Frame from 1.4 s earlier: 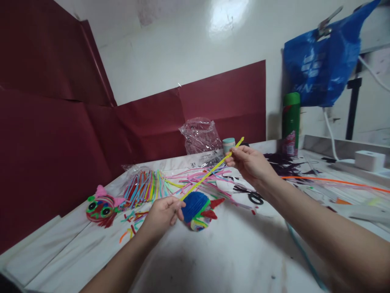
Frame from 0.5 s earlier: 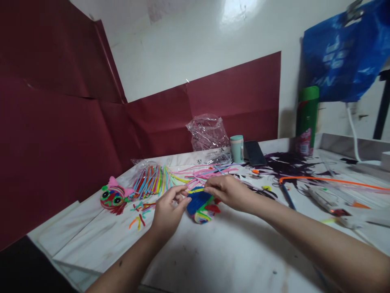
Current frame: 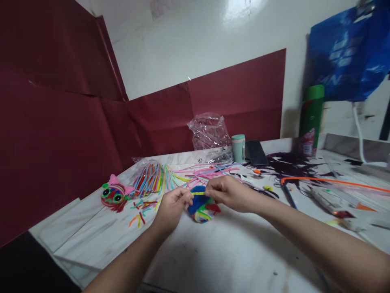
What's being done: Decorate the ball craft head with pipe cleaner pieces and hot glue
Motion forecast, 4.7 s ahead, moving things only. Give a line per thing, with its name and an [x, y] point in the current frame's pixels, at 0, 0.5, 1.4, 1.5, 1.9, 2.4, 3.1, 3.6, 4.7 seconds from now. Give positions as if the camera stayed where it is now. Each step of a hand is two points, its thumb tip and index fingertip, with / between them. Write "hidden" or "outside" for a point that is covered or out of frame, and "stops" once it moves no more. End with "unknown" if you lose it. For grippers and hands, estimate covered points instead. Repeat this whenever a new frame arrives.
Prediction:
long yellow pipe cleaner: [204, 194] [223, 192] [229, 179] [221, 187] [215, 198] [212, 202] [211, 198] [208, 197] [205, 194]
left hand: [192, 193]/[191, 203] [194, 193]/[191, 205] [197, 215]/[196, 187] [197, 215]/[197, 187] [199, 221]/[199, 190] [193, 202]/[198, 192] [194, 199]/[195, 191] [190, 200]/[190, 192] [188, 195]/[187, 190]
right hand: [205, 192]/[213, 203] [203, 195]/[205, 200] [217, 181]/[216, 186] [215, 189]/[214, 193] [208, 200]/[210, 204] [209, 203]/[211, 205] [217, 196]/[218, 199] [210, 200]/[213, 200] [203, 198]/[211, 199]

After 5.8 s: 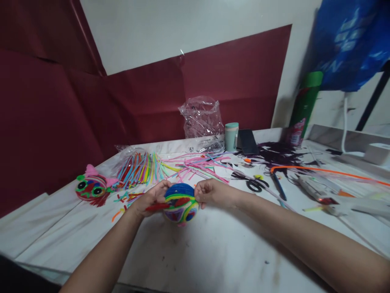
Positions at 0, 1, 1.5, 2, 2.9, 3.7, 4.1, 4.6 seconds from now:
long yellow pipe cleaner: [193, 198] [192, 193] [192, 195] [191, 195] [192, 195] [207, 186] [204, 183] [202, 185]
left hand: [169, 192]/[171, 188] [178, 197]/[176, 188] [176, 198]/[175, 189] [174, 195]/[174, 188] [175, 201]/[175, 188] [174, 199]/[174, 188] [174, 194]/[175, 188] [176, 200]/[179, 185]
right hand: [192, 202]/[198, 199] [198, 197]/[202, 193] [197, 199]/[204, 195] [196, 198]/[203, 196] [195, 200]/[203, 198] [202, 184]/[207, 186] stops

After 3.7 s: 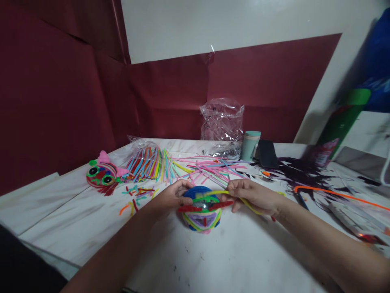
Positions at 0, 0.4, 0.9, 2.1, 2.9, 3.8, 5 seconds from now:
colorful ball craft head with red ears: [201, 209] [201, 208] [203, 210] [197, 198] [197, 196] [199, 194] [200, 193]
long yellow pipe cleaner: [235, 195] [231, 192] [228, 193] [229, 194] [229, 190] [260, 204] [260, 204]
left hand: [195, 203]/[192, 190] [195, 197]/[193, 190] [196, 204]/[196, 188] [185, 182]/[193, 183] [192, 191]/[191, 181] [199, 198]/[193, 180] [200, 201]/[189, 178]
right hand: [227, 192]/[231, 194] [226, 190]/[230, 193] [227, 191]/[230, 195] [222, 187]/[225, 189] [223, 192]/[224, 190] [213, 201]/[207, 198] [212, 196]/[214, 201]

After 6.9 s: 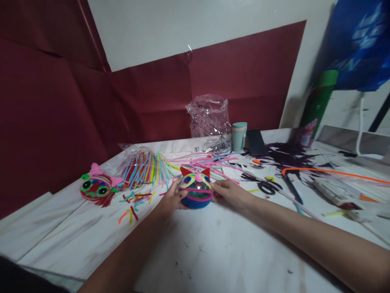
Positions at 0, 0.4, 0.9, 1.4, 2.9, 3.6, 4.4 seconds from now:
right hand: [208, 183]/[211, 195] [209, 181]/[210, 194] [206, 188]/[205, 192] [207, 198]/[201, 197] unknown

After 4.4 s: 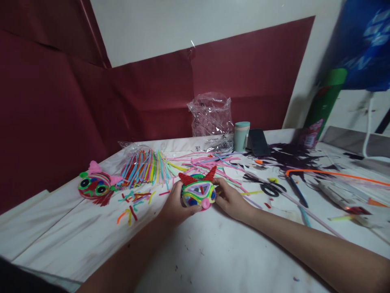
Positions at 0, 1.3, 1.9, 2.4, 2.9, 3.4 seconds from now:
left hand: [201, 207]/[192, 185] [205, 215]/[193, 184] [205, 216]/[192, 182] [203, 210]/[187, 175] unknown
right hand: [212, 195]/[210, 186] [217, 196]/[211, 186] [216, 197]/[213, 189] [217, 191]/[212, 189] [215, 191]/[210, 183] [209, 201]/[204, 180]

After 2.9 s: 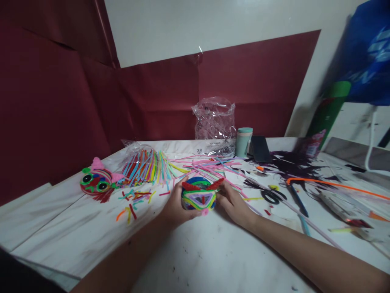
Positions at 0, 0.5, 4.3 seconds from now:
colorful ball craft head with red ears: [199, 195] [199, 195] [201, 203]
right hand: [216, 194]/[211, 187] [210, 204]/[205, 183] [210, 217]/[199, 185]

